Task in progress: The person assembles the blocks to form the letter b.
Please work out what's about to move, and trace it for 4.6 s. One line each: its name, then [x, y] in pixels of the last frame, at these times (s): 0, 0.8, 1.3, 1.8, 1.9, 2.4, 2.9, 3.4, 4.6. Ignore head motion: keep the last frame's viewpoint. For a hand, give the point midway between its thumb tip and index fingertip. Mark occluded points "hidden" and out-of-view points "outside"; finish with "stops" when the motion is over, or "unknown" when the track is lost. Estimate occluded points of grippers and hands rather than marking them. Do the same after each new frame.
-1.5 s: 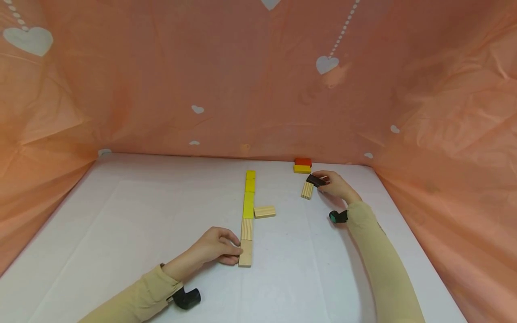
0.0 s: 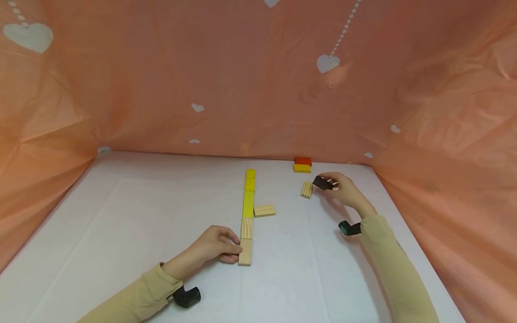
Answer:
dark brown block: [322, 183] [304, 191] [298, 200] [290, 208] [289, 209] [287, 211] stops
right hand: [320, 184] [302, 193] [295, 201] [288, 209] [287, 210] [283, 212] [281, 212] [281, 213] [286, 208]

